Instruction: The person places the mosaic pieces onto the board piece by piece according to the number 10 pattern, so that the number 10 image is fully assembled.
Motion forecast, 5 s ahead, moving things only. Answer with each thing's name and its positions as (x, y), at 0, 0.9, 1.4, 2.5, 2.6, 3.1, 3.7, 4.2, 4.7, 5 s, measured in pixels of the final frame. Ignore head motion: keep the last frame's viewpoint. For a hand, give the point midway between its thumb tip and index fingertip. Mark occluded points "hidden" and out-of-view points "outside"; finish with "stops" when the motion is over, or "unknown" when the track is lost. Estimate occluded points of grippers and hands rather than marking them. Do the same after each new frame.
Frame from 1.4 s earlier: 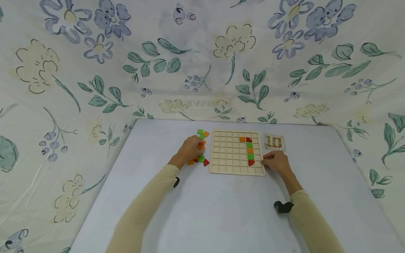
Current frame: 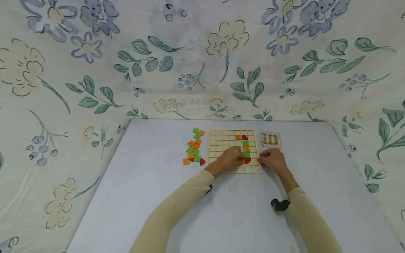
red quarter-circle tile: (202, 162) (202, 161) (202, 161) (201, 161) (201, 161) (202, 160) (221, 158) (231, 159) (234, 160) (234, 161)
left hand: (233, 160) (221, 154) (194, 160) (193, 162) (193, 162) (194, 162) (214, 160) (224, 161) (226, 160) (226, 158)

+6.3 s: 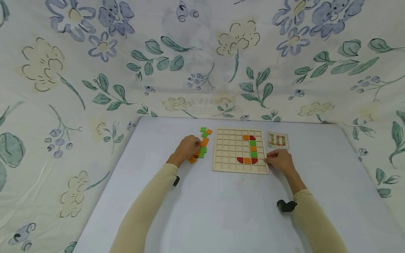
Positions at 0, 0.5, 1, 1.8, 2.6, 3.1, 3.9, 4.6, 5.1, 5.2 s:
green square tile: hidden hidden (197, 147) (221, 144) (239, 151) stops
left hand: (191, 146) (189, 148) (189, 148) (213, 145) (231, 153) (231, 152) (222, 142) (191, 139) stops

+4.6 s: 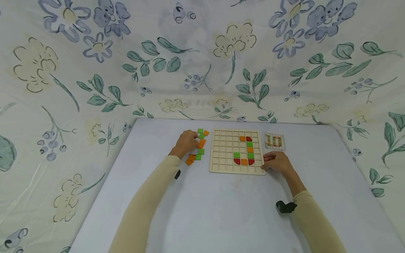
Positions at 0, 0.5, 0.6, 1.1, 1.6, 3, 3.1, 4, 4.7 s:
orange square tile: (195, 142) (195, 141) (195, 140) (196, 141) (206, 140) (237, 147) stops
left hand: (188, 140) (187, 142) (187, 142) (189, 142) (198, 141) (228, 148) (228, 148) (213, 137) (192, 136)

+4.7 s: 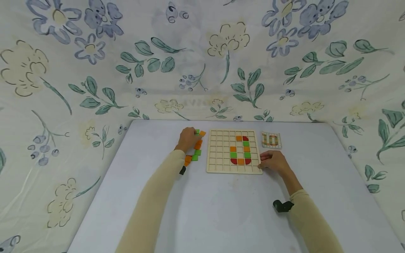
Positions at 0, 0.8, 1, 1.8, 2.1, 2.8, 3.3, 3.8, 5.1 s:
green square tile: (198, 136) (199, 135) (203, 135) (229, 141) (232, 142) stops
left hand: (188, 136) (190, 137) (194, 135) (220, 142) (223, 143) (222, 140) (199, 136) (181, 153) (181, 157)

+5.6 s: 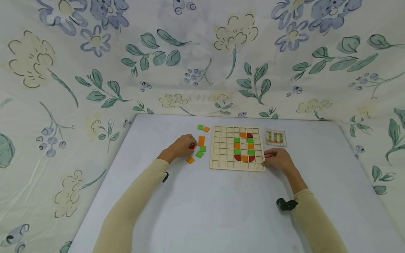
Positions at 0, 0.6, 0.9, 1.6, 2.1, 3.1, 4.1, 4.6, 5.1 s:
red quarter-circle tile: (192, 145) (192, 145) (196, 143) (228, 135) (237, 133) stops
orange square tile: (191, 151) (191, 151) (191, 151) (191, 151) (191, 151) (191, 151) (191, 151) (180, 150) (181, 150)
left hand: (186, 148) (185, 148) (189, 145) (220, 136) (228, 134) (226, 133) (180, 140) (175, 152) (174, 152)

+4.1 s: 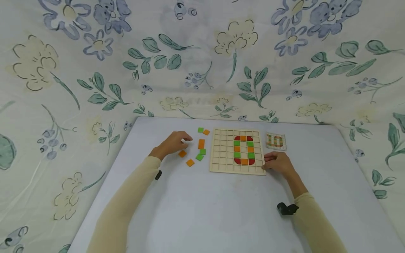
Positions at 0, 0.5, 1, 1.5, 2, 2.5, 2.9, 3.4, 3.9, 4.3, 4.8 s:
orange square tile: (182, 153) (183, 153) (183, 153) (187, 148) (210, 139) (215, 137) stops
left hand: (180, 143) (175, 154) (175, 154) (180, 149) (202, 140) (207, 137) (210, 136) (210, 136) (205, 131) (192, 140) (196, 150)

